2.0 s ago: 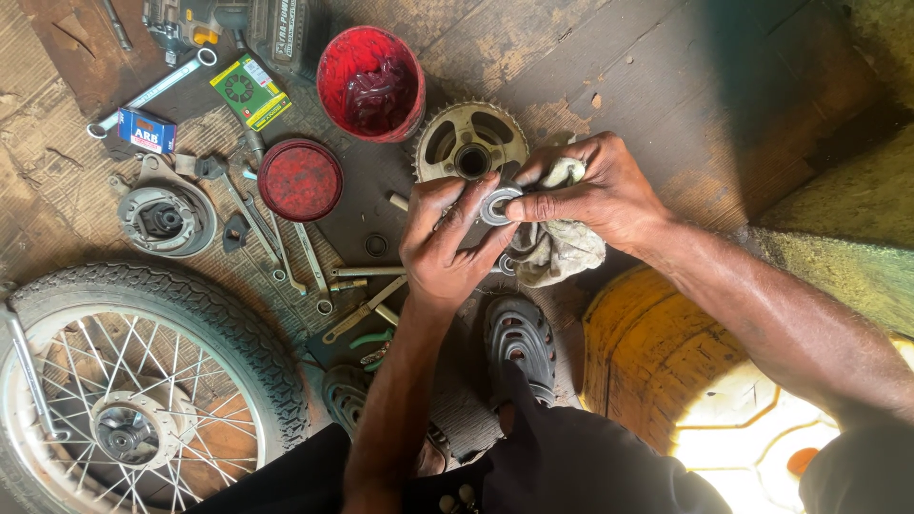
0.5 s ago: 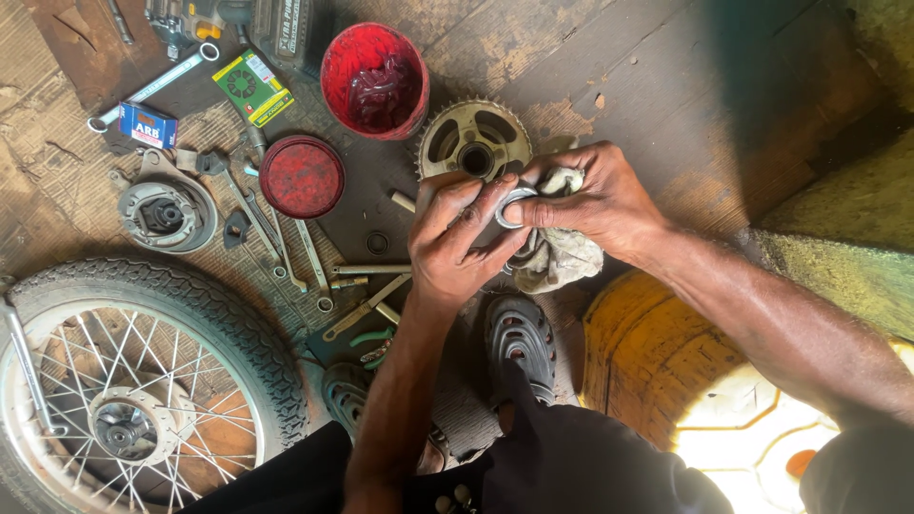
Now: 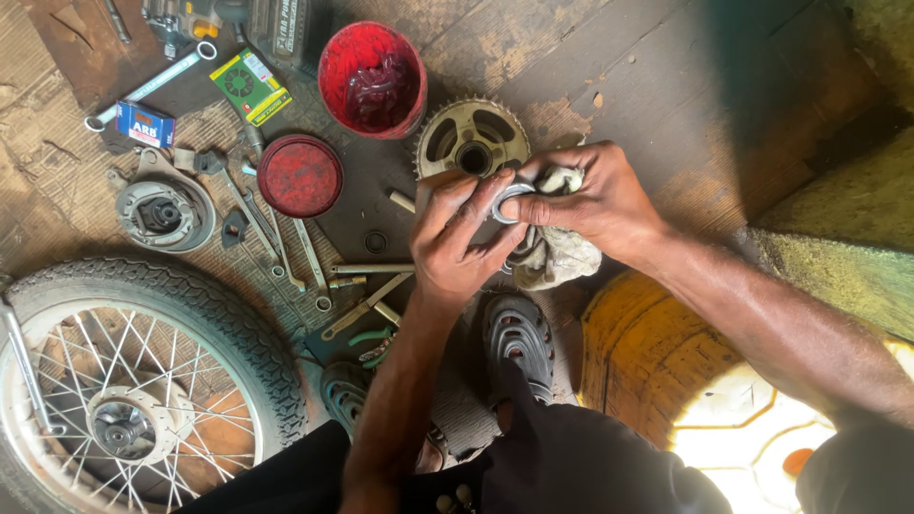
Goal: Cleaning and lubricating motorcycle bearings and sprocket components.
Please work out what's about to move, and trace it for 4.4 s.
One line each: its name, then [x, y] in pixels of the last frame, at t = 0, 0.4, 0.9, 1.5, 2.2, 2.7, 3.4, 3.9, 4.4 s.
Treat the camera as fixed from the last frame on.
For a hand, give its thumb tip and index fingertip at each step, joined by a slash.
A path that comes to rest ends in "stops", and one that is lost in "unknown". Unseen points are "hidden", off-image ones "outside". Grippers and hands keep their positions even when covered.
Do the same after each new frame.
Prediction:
shiny steel ball bearing: [511, 203] [525, 183] [496, 195] [510, 196] [508, 197] [515, 179] [592, 90] [625, 68] [624, 69]
dirty beige rag: [556, 246] [626, 116] [561, 234] [549, 245] [548, 249] [549, 244] [577, 180] [591, 162] [588, 162]
small flanged metal bushing: [506, 263] [506, 263] [506, 263] hidden hidden hidden hidden [484, 214] [473, 215]
left hand: [519, 215]/[508, 174] [483, 203]/[456, 156] [508, 219]/[447, 162] [520, 214]/[489, 166] [520, 209]/[479, 157] [523, 206]/[480, 152] [505, 264]/[526, 238] [472, 225]/[497, 191] [460, 229]/[479, 181]
right hand: [514, 213]/[514, 192] [522, 190]/[532, 167] [525, 194]/[519, 165] [517, 206]/[508, 184] [513, 202]/[507, 185] [518, 188]/[518, 165] [590, 97]/[597, 85] [629, 77]/[644, 68] [632, 81]/[629, 63]

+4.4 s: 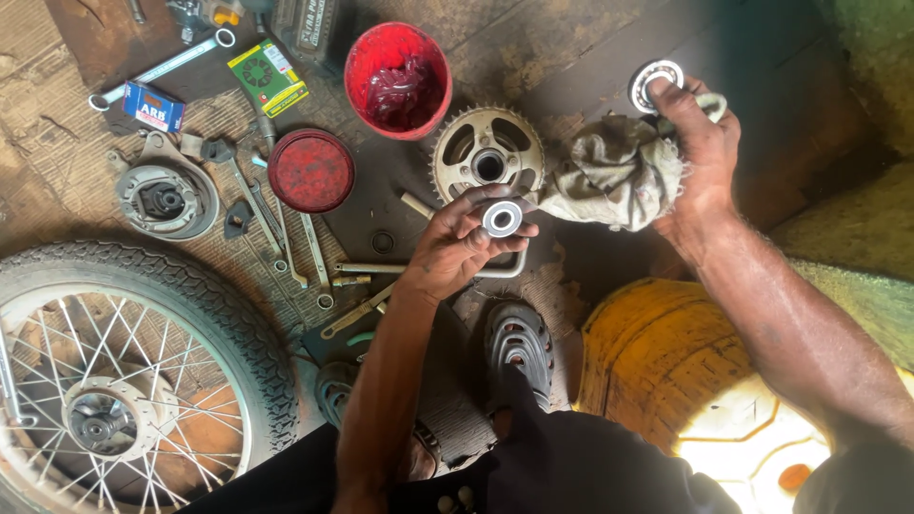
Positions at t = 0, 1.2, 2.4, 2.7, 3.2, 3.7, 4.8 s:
dirty beige rag: [614, 174] outside hidden hidden hidden hidden hidden
left hand: [485, 232]/[505, 186] outside unknown

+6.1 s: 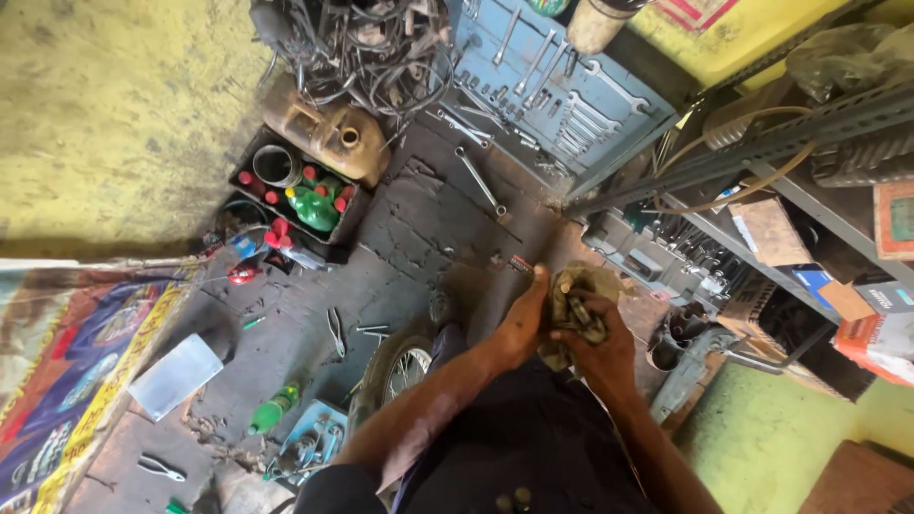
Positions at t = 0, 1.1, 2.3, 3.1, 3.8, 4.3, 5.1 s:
dirty beige rag: [577, 307] [599, 293] [575, 300] [569, 322] [597, 336] [550, 319] [469, 232]
left hand: [540, 267]/[581, 283] [600, 287]/[607, 285] [563, 290]/[579, 281] [567, 321]/[576, 334] [584, 333]/[581, 274] [540, 343]/[563, 300] [455, 265]/[435, 225]
right hand: [556, 330]/[578, 307] [599, 314]/[615, 297] [588, 319]/[601, 302] [585, 341]/[600, 340] [626, 307]/[626, 287] [591, 311]/[590, 288] [532, 226]/[521, 222]

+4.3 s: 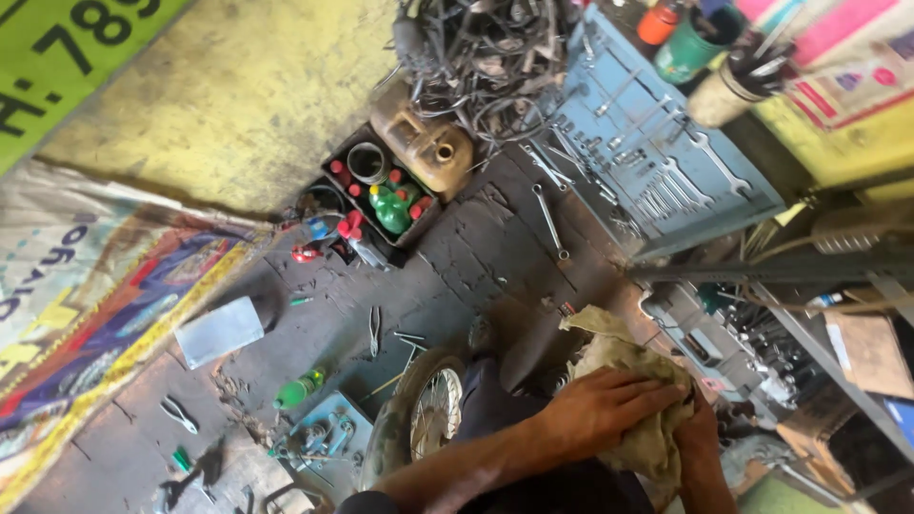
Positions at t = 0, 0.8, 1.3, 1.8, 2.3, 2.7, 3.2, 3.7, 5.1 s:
dirty beige rag: [633, 393] [560, 282] [551, 270] [545, 209] [434, 228] [426, 248] [390, 249] stops
left hand: [638, 420]/[678, 384] [564, 316]/[559, 273] [576, 285]/[563, 243] [552, 215]/[559, 169] [422, 215]/[447, 189] [416, 196]/[419, 185] [428, 140]/[429, 126] [451, 143]/[443, 122] [444, 118]/[440, 113]
right hand: [666, 394]/[668, 369] [613, 289]/[601, 282] [569, 246]/[552, 240] [571, 208]/[564, 193] [467, 242]/[477, 234] [428, 246]/[438, 244] [394, 249]/[397, 247] stops

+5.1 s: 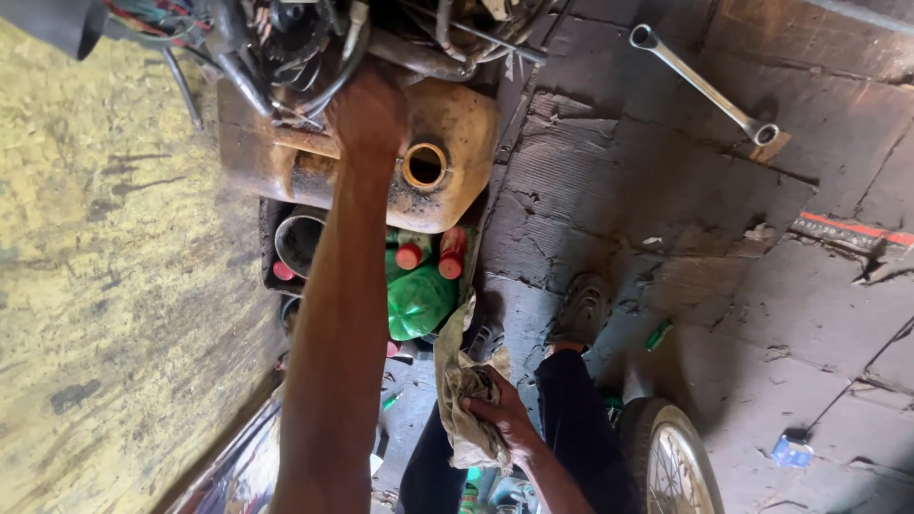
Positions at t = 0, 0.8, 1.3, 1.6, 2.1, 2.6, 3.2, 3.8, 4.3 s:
dirty beige rag: [468, 400] [463, 391] [464, 390] [465, 390] [460, 398] [461, 416] [462, 428] [463, 429] [468, 440]
dark greasy ball bearing: hidden hidden hidden hidden hidden [501, 255] [548, 263] [574, 271] [662, 318]
left hand: [377, 55]/[360, 46] [385, 19]/outside [403, 53]/[368, 40] [392, 73]/[376, 73] [391, 160]/[383, 138] [496, 274]/[464, 229] [536, 280]/[525, 253] [558, 287]/[534, 254] [635, 336]/[638, 341]

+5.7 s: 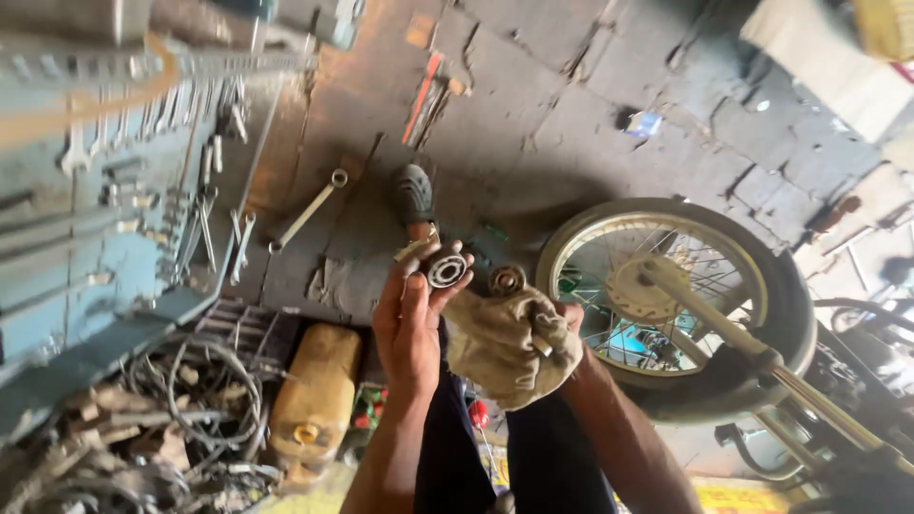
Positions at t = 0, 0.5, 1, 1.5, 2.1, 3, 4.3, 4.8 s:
shiny steel ball bearing: [506, 281] [524, 233] [589, 297] [600, 314] [626, 312] [667, 319] [666, 313] [681, 316]
dirty beige rag: [511, 343] [521, 310] [598, 353] [586, 360] [597, 341] [649, 333] [654, 341] [665, 340]
dark greasy ball bearing: [447, 270] [521, 217] [609, 287] [627, 290] [651, 325] [687, 378] hidden [684, 351]
left hand: [418, 278]/[430, 246] [508, 236]/[508, 218] [605, 310]/[619, 256] [626, 322]/[638, 272] [597, 330]/[597, 309] [659, 408]/[688, 397] [674, 379]/[688, 383] [687, 416]/[685, 428]
right hand: [535, 325]/[491, 288] [542, 275]/[517, 237] [601, 330]/[586, 297] [610, 345]/[589, 318] [627, 329]/[620, 314] [681, 355]/[652, 303] [656, 385]/[654, 311] [677, 354]/[669, 309]

